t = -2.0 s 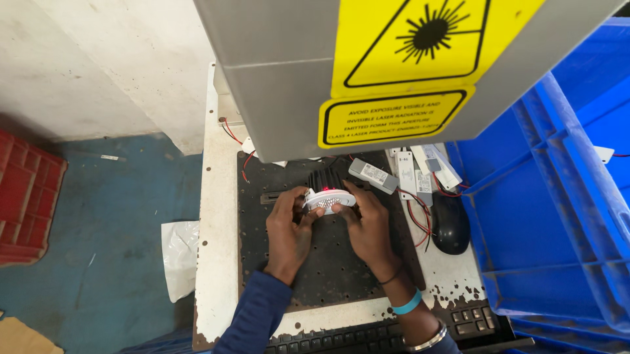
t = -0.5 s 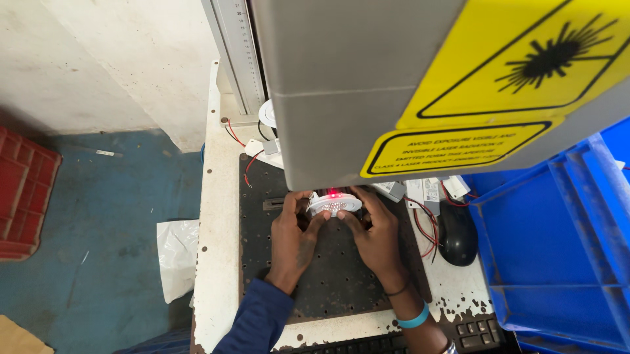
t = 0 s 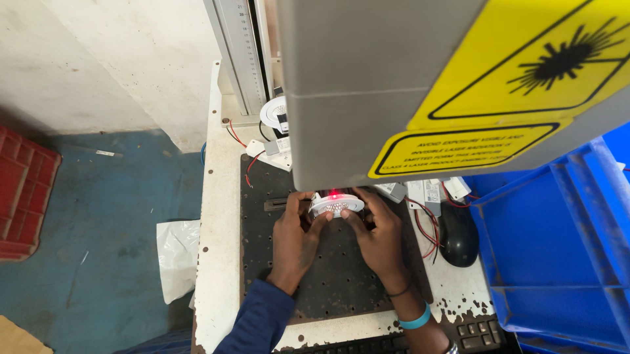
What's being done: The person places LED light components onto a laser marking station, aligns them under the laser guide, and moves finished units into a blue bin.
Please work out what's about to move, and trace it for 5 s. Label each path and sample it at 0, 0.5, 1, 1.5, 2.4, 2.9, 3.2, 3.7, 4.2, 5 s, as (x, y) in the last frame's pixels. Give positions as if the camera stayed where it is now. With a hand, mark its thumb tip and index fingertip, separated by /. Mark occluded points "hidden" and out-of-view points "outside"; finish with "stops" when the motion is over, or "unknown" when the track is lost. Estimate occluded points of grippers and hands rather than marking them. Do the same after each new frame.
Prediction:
right hand: (342, 211)/(355, 185) (344, 218)/(360, 188) outside/(417, 336) (405, 348)/(414, 329) (406, 344)/(416, 323) (407, 345)/(416, 324) (408, 344)/(417, 324) (407, 344)/(416, 323) (408, 345)/(417, 324) (385, 294)/(402, 262)

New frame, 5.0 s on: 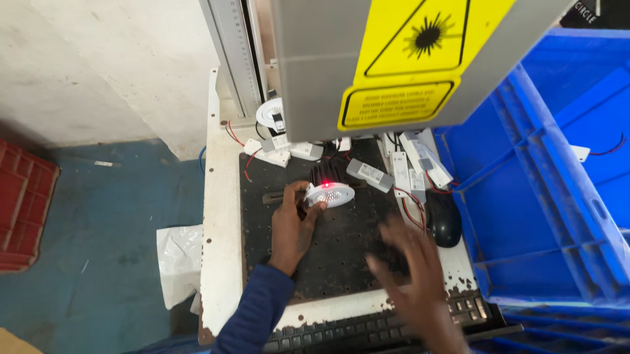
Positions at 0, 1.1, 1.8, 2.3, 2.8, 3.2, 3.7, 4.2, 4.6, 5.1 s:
white LED downlight with black heatsink: (328, 189) hidden (543, 151) (491, 151) hidden hidden hidden hidden hidden hidden
white LED downlight with black heatsink: hidden (376, 119) (376, 119) (376, 119) (376, 119) (372, 123) (368, 128) (395, 153) (343, 208) (381, 244)

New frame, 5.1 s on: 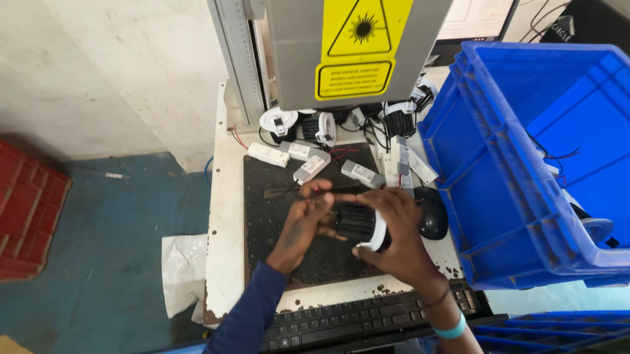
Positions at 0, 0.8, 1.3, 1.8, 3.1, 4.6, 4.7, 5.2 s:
white LED downlight with black heatsink: (362, 225) (325, 183) stops
left hand: (328, 195)/(328, 187) (312, 217)/(308, 183) (315, 203)/(303, 185) stops
right hand: (353, 259)/(356, 200) (306, 192)/(343, 175) (335, 198)/(340, 182) (332, 195)/(337, 177) (363, 244)/(370, 230) (403, 318)/(415, 304) stops

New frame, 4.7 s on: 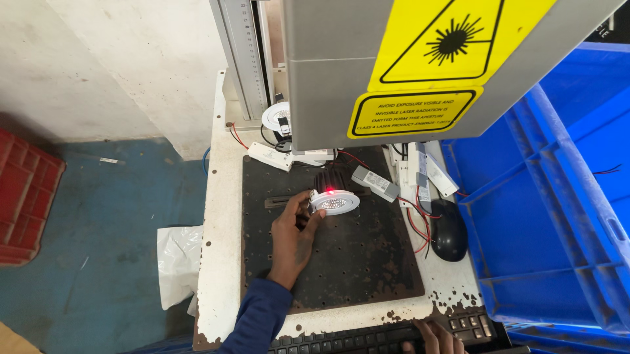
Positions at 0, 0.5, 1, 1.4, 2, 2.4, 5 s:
white LED downlight with black heatsink: (334, 195) (334, 195) (333, 195) (333, 195) (332, 196) (332, 196) (531, 166)
right hand: (409, 337)/(421, 322) (408, 338)/(421, 321) (407, 336)/(420, 320) (408, 336)/(421, 320) (408, 337)/(421, 320) (407, 337)/(420, 321) (556, 169)/(544, 151)

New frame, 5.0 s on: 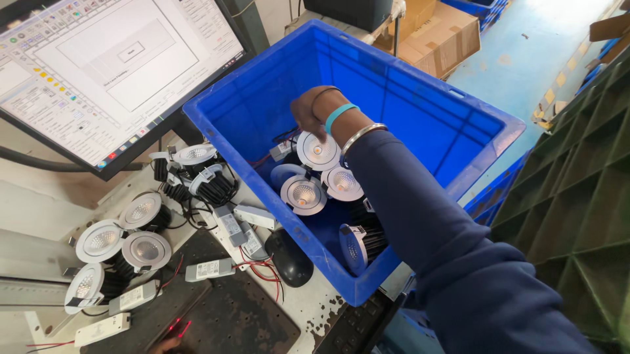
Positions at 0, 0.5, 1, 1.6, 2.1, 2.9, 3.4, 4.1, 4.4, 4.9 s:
white LED downlight with black heatsink: (318, 150) (328, 139) hidden hidden hidden hidden hidden hidden hidden hidden
white LED downlight with black heatsink: (144, 254) (144, 254) (130, 255) (116, 256) (77, 296) outside outside outside outside outside
white LED downlight with spring clip: (89, 288) (89, 288) (89, 288) (89, 288) (89, 288) (89, 288) (160, 225) (97, 277) stops
grey and white LED driver box: (134, 297) (134, 297) (134, 297) (134, 297) (134, 297) (55, 307) (193, 327) (187, 353) (60, 316) (75, 316)
right hand: (328, 146)/(317, 133) (325, 135)/(307, 123) (157, 241)/(130, 182) (160, 261)/(149, 234) (131, 289)/(74, 269) outside outside/(231, 333) outside outside/(137, 339) outside/(141, 325)

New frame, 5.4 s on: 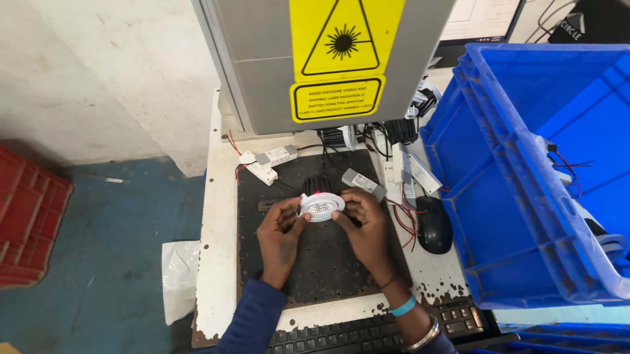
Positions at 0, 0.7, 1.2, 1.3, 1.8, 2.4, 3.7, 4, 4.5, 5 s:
left hand: (308, 216)/(299, 200) (309, 215)/(301, 193) (309, 214)/(299, 192) stops
right hand: (333, 212)/(342, 195) (332, 211)/(338, 200) (329, 211)/(340, 197) (330, 209)/(339, 197) (330, 206)/(339, 196) (329, 207)/(341, 194) (329, 207)/(340, 193) (373, 266)/(385, 256) (391, 338)/(398, 324) (391, 342)/(399, 319)

